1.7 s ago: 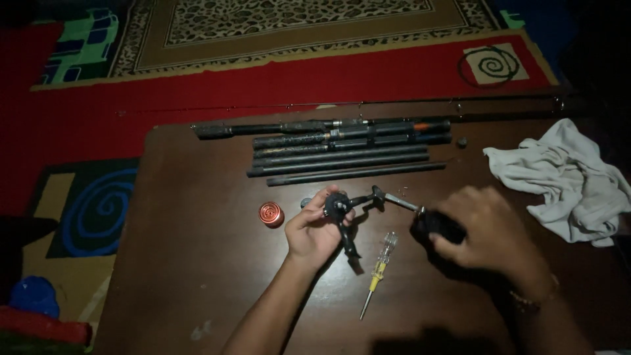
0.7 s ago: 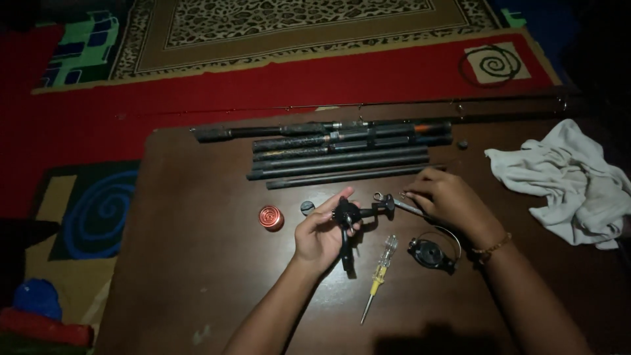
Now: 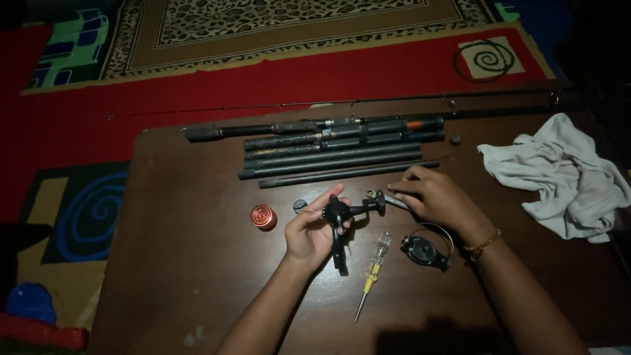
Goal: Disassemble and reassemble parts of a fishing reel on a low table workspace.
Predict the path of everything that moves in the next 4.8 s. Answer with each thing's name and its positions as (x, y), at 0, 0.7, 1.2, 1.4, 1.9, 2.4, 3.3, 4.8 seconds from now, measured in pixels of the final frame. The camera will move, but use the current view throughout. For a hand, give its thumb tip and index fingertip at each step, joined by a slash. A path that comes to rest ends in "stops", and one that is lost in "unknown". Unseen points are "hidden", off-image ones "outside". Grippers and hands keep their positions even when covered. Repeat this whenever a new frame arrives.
black fishing reel body with crank handle: (338, 219) (340, 220) (355, 234) (356, 235) (357, 233) (359, 235) (353, 229) (351, 225)
left hand: (319, 214)/(340, 186) (322, 215)/(343, 187) (340, 228)/(359, 199) (342, 230)/(361, 200) (347, 230)/(361, 201) (348, 233)/(360, 204) (338, 225)/(353, 198) (343, 224)/(352, 195)
right hand: (402, 200)/(394, 191) (406, 190)/(402, 185) (379, 230)/(375, 227) (376, 235)/(374, 230) (382, 230)/(377, 227) (380, 232)/(377, 230) (400, 199)/(395, 189) (372, 225)/(367, 225)

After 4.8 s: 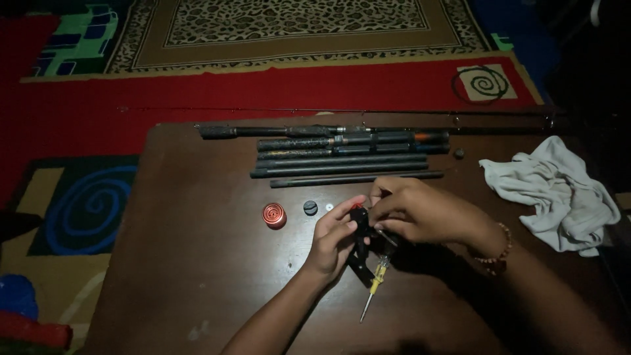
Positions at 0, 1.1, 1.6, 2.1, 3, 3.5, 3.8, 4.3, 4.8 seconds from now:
black fishing reel body with crank handle: (360, 228) (362, 229) (361, 230) (361, 226) (357, 212) (357, 213) (356, 211) (357, 211) (365, 228)
tiny metal spring clip: hidden hidden hidden (379, 202) hidden hidden hidden hidden (400, 211)
left hand: (354, 226)/(361, 199) (356, 224)/(363, 200) (353, 224)/(362, 201) (350, 221)/(360, 197) (342, 217)/(350, 195) (342, 219)/(357, 198) (344, 215)/(352, 194) (344, 217)/(353, 195) (354, 223)/(364, 199)
right hand: (384, 227)/(379, 227) (384, 225)/(378, 218) (374, 226)/(371, 222) (386, 202)/(379, 198) (350, 233)/(349, 241) (346, 239)/(347, 239) (344, 235)/(346, 239) (348, 242)/(347, 244) (402, 219)/(404, 220)

